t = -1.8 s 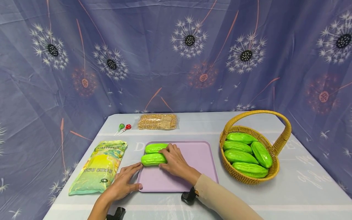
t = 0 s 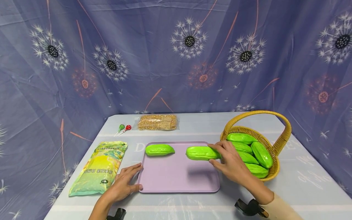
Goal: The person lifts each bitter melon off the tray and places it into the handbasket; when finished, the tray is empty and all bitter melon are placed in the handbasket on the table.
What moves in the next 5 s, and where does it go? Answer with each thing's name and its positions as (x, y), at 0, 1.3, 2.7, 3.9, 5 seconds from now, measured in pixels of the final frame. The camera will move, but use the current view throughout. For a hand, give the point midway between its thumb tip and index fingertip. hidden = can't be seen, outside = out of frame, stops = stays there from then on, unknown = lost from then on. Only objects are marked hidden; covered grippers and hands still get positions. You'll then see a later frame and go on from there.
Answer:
green bitter melon: (203, 153) (241, 145) (241, 137) stops
right hand: (210, 155) (250, 147) (249, 136) (249, 137) (245, 140)

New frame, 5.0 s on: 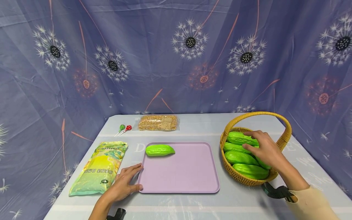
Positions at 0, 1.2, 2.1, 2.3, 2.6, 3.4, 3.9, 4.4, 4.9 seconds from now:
right hand: (245, 141) (207, 150) (183, 149) (179, 149) (172, 150) (166, 149) (163, 149) (163, 151) (168, 150)

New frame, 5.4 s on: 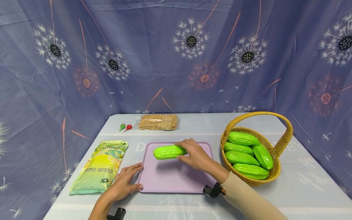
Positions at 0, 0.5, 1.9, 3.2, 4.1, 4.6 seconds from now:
green bitter melon: (169, 152) (185, 152) (238, 152) (244, 148) (242, 147) (242, 146)
right hand: (175, 152) (192, 152) (247, 152) (254, 149) stops

